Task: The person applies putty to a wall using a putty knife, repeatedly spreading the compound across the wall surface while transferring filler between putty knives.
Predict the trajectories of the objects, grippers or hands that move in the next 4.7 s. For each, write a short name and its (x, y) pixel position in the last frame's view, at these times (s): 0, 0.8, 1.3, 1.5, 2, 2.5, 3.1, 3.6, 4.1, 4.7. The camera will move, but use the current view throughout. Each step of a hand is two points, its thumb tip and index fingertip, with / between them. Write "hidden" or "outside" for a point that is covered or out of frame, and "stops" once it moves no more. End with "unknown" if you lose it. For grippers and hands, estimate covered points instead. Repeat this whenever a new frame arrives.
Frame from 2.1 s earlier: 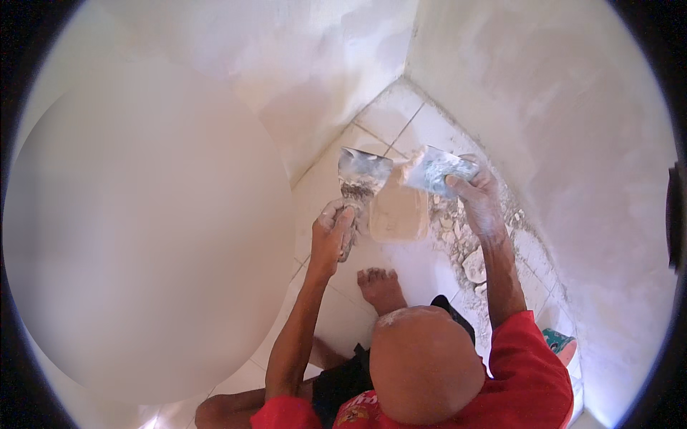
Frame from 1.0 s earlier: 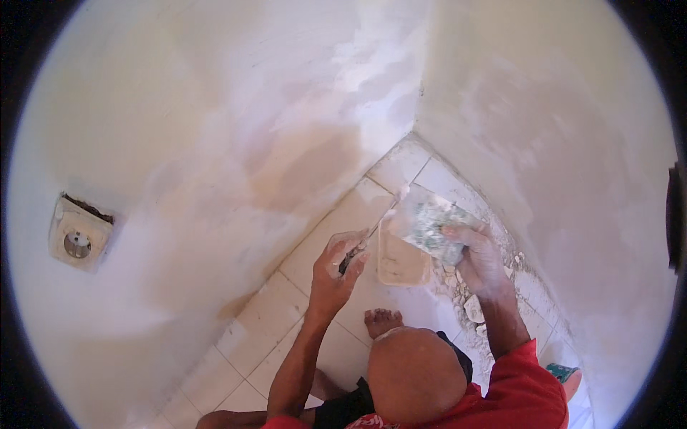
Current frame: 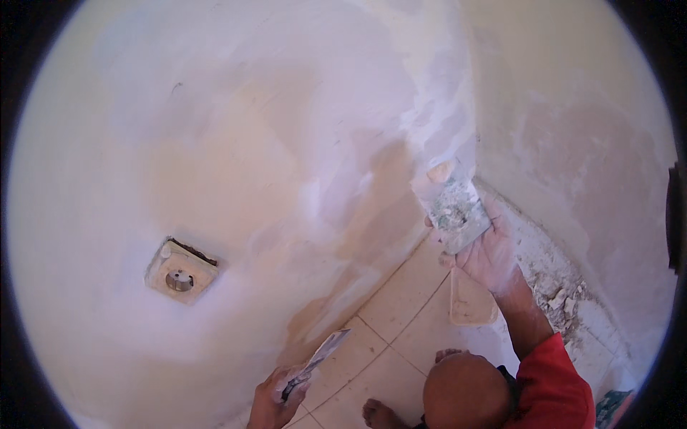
metal putty knife with handle: (315, 361) (333, 369) (333, 367) (334, 366) stops
flat rectangular putty scraper: (452, 209) (386, 125) (386, 124) (392, 133) (414, 156) (371, 128) (416, 177) (406, 155) (420, 131) (421, 128)
left hand: (307, 386)/(303, 371) (317, 394)/(315, 376) (317, 393)/(315, 374) stops
right hand: (483, 196)/(443, 195) (405, 160)/(384, 109) (400, 157)/(380, 113) (401, 165)/(385, 122) (419, 190)/(415, 143) (384, 158)/(367, 113) (419, 201)/(412, 163) (412, 180)/(406, 139) (419, 163)/(420, 126) (419, 143)/(426, 121)

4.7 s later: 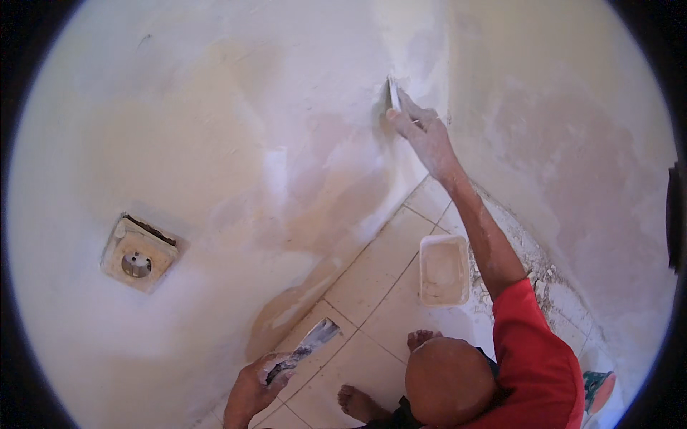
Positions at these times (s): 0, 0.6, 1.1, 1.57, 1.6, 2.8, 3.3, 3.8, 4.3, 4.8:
flat rectangular putty scraper: (396, 99) (392, 100) (389, 95) (406, 96) (404, 98) (373, 147) (388, 144) (418, 127) (390, 156) (389, 156)
right hand: (394, 113)/(401, 92) (393, 129)/(394, 91) (382, 116)/(395, 88) (402, 119)/(410, 89) (397, 125)/(405, 94) (374, 168)/(380, 127) (388, 162)/(394, 127) (413, 139)/(418, 112) (385, 173)/(394, 137) (387, 175)/(396, 144)

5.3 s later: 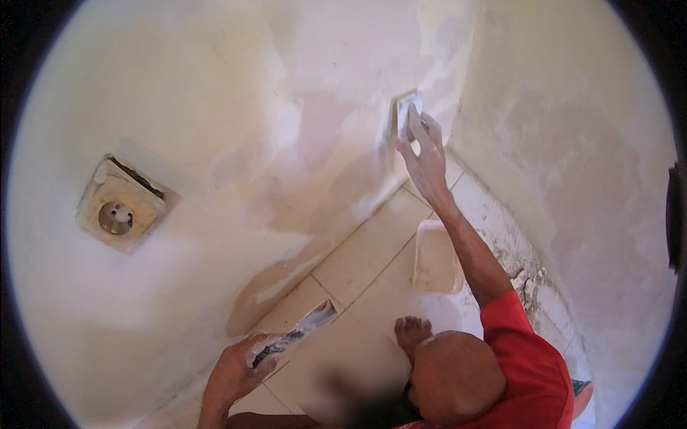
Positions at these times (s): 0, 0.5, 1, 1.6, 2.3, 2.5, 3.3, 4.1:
metal putty knife with handle: (296, 334) (297, 332) (292, 332) (297, 330) (296, 330) (298, 328) (289, 299) (288, 305)
flat rectangular putty scraper: (409, 117) (409, 108) (412, 116) (384, 151) (406, 128) (402, 145) (366, 257) (344, 257)
left hand: (277, 362)/(280, 338) (277, 363)/(280, 338) (277, 363)/(276, 338) (278, 360)/(277, 338) (276, 359)/(274, 339) (277, 358)/(276, 337) (278, 335)/(276, 317) (270, 335)/(276, 322)
right hand: (398, 145)/(413, 111) (399, 129)/(413, 107) (404, 141)/(413, 109) (377, 169)/(392, 136) (397, 154)/(412, 119) (394, 162)/(404, 132) (393, 284)/(362, 249) (378, 273)/(340, 260)

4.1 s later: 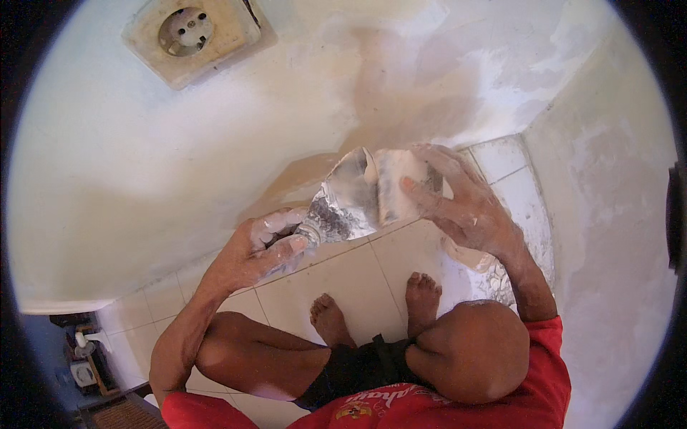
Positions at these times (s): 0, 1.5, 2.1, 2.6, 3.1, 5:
metal putty knife with handle: (333, 212) (306, 222) stops
flat rectangular putty scraper: (408, 186) (500, 125) (476, 124) (479, 89) (479, 97) (501, 92)
left hand: (302, 239)/(310, 228) (281, 248)/(286, 235) (282, 247)/(288, 233) (281, 246)/(288, 232) (277, 249)/(287, 235) (277, 250)/(284, 240)
right hand: (431, 216)/(406, 186) (500, 132)/(506, 118) (476, 122)/(469, 118) (479, 89)/(473, 90) (463, 106)/(488, 93) (507, 88)/(493, 93)

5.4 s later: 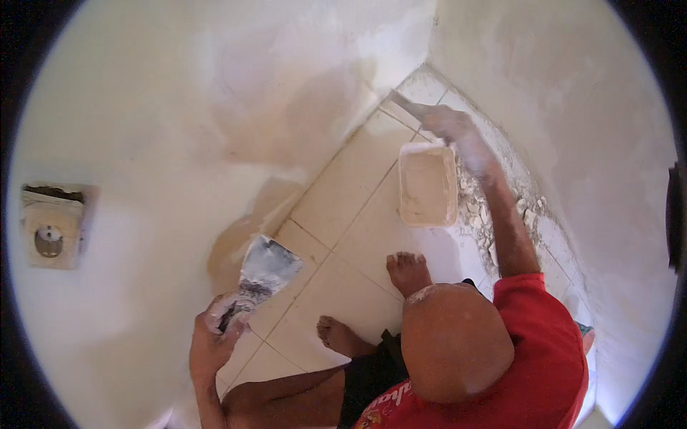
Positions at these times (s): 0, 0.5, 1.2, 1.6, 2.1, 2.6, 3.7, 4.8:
metal putty knife with handle: (258, 283) (261, 283) (259, 282) (272, 264) (382, 195) (387, 182) (260, 280) (254, 305)
flat rectangular putty scraper: (411, 107) (429, 179) (415, 194) (425, 180) (446, 176) (475, 128) (411, 134) (427, 81)
rectangular plastic putty tub: (427, 184) (427, 184) (427, 184) (417, 185) (413, 189) stops
left hand: (248, 317)/(247, 303) (247, 315)/(246, 297) (244, 315)/(241, 297) (261, 295)/(263, 283) (364, 216)/(372, 213) (373, 221)/(373, 206) (253, 317)/(249, 297) (246, 334)/(244, 316)
right hand: (429, 119)/(417, 109) (428, 182)/(434, 180) (413, 192)/(420, 192) (434, 186)/(435, 188) (457, 172)/(461, 160) (477, 146)/(474, 136) (440, 135)/(409, 123) (448, 86)/(424, 68)

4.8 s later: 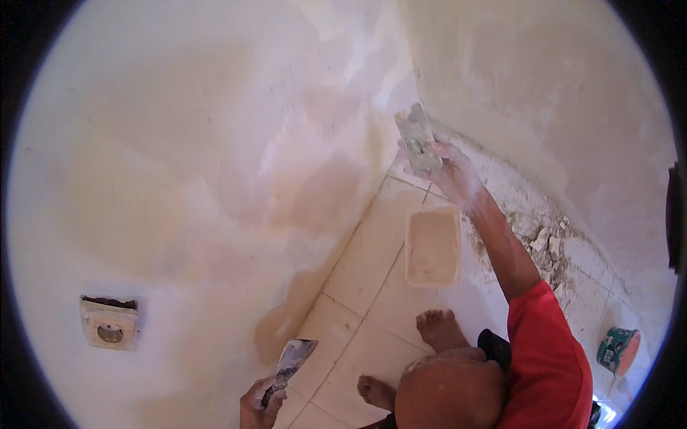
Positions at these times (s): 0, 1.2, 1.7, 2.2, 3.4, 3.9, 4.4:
flat rectangular putty scraper: (418, 140) (374, 121) (360, 161) (341, 174) (357, 119) (381, 140) (339, 157)
right hand: (436, 141)/(413, 127) (375, 121)/(375, 126) (353, 183)/(364, 152) (338, 199)/(345, 163) (358, 148)/(356, 114) (371, 160)/(384, 132) (333, 181)/(345, 140)

